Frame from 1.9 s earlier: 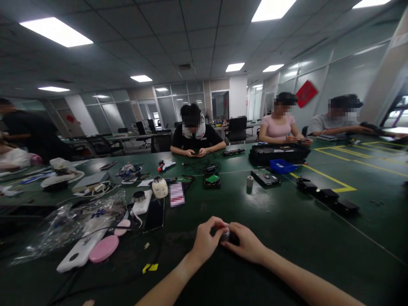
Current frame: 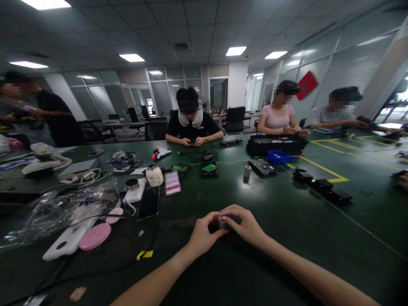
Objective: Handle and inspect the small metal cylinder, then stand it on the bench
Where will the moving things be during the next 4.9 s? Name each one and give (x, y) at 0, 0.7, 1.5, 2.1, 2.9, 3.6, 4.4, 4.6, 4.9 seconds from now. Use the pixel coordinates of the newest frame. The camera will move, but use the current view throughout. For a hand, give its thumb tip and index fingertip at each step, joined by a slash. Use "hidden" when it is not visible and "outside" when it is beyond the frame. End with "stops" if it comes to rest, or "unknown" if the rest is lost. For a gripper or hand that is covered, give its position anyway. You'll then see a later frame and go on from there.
left hand: (227, 232)/(227, 217) (225, 217)/(225, 215) (222, 217)/(224, 215) (225, 219)/(228, 217) (227, 234)/(227, 218) (227, 235)/(226, 218) (226, 234)/(226, 216) (226, 235)/(222, 211) (223, 220)/(225, 217)
right hand: (224, 218)/(220, 216) (223, 232)/(219, 219) (224, 232)/(219, 219) (224, 232)/(220, 220) (226, 213)/(223, 214) (236, 225)/(231, 222) (224, 219)/(223, 222) (224, 222)/(220, 214) (225, 232)/(221, 214)

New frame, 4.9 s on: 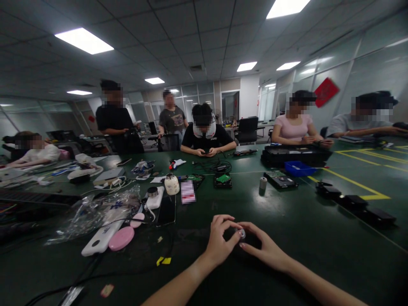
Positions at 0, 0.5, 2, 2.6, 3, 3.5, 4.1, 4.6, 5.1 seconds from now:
small metal cylinder with holes in its end: (242, 235) (241, 237) (241, 237) (239, 235) (240, 236) (241, 237) (245, 242) stops
left hand: (240, 232)/(242, 229) (242, 228)/(242, 229) (240, 233)/(242, 232) (244, 248)/(239, 219) (246, 250)/(240, 222) (246, 249)/(243, 227) (251, 256)/(250, 236) (247, 250)/(244, 226) (247, 237)/(248, 235)
right hand: (243, 245)/(237, 226) (242, 247)/(236, 230) (241, 248)/(235, 231) (243, 233)/(238, 231) (252, 222)/(248, 220) (258, 241)/(250, 233) (248, 238)/(246, 240) (248, 241)/(242, 230) (246, 254)/(240, 239)

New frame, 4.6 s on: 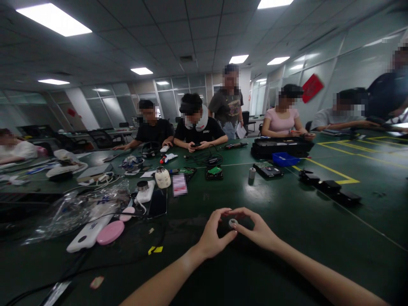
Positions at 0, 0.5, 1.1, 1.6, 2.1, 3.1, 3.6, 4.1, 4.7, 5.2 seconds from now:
left hand: (235, 232)/(232, 211) (235, 221)/(236, 219) (221, 223)/(220, 220) (236, 225)/(238, 223) (234, 223)/(239, 222) (236, 236)/(238, 220) (233, 232)/(235, 217) (235, 235)/(235, 217) (237, 237)/(238, 218) (237, 236)/(239, 221)
right hand: (236, 224)/(231, 215) (233, 236)/(229, 224) (234, 236)/(228, 222) (235, 237)/(230, 225) (235, 237)/(229, 223) (242, 213)/(239, 212) (245, 226)/(240, 219) (239, 218)/(237, 219) (234, 220)/(233, 223) (233, 221)/(232, 223)

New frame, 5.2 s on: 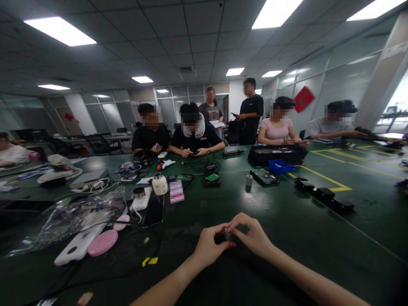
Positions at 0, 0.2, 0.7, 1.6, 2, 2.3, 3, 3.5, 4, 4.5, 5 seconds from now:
left hand: (235, 245)/(236, 229) (235, 246)/(236, 230) (236, 246)/(236, 227) (234, 245)/(234, 227) (235, 243)/(229, 217) (231, 230)/(231, 228) (219, 227)/(219, 226) (230, 227)/(232, 226) (229, 231)/(232, 223) (231, 242)/(224, 217) (234, 244)/(235, 228)
right hand: (231, 229)/(230, 232) (230, 231)/(229, 231) (241, 228)/(243, 229) (228, 229)/(233, 235) (231, 230)/(229, 224) (235, 245)/(227, 226) (229, 243)/(224, 229) (229, 243)/(225, 231) (232, 240)/(225, 221) (226, 231)/(222, 229) (247, 235)/(243, 228)

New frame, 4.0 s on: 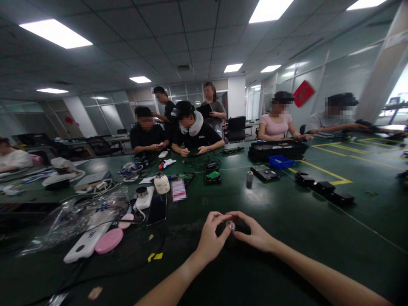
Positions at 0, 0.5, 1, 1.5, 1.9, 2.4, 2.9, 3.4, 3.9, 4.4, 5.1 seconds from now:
left hand: (231, 225)/(233, 218) (233, 236)/(226, 212) (236, 237)/(236, 223) (237, 238)/(237, 221) (237, 238)/(237, 220) (237, 238)/(237, 222) (238, 239)/(238, 223) (237, 239)/(237, 222) (237, 239)/(237, 222) (237, 239)/(236, 219) (238, 239)/(237, 223)
right hand: (233, 234)/(227, 216) (228, 225)/(224, 224) (249, 229)/(245, 223) (239, 220)/(239, 220) (233, 223)/(234, 226) (231, 228)/(228, 222) (233, 222)/(233, 221) (244, 228)/(242, 226) (241, 217)/(241, 217) (234, 224)/(233, 227) (232, 221)/(230, 220)

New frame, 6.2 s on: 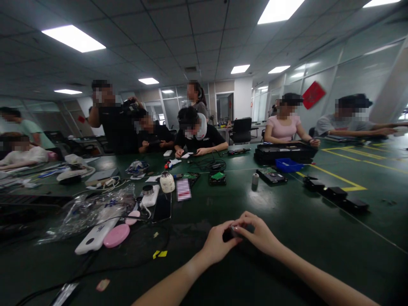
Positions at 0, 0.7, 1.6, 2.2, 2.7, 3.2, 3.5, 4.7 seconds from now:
right hand: (235, 228)/(232, 227) (236, 226)/(233, 225) (249, 229)/(245, 226) (244, 221)/(241, 219) (237, 225)/(234, 225) (237, 226)/(235, 226) (239, 225)/(236, 222) (242, 219)/(239, 218)

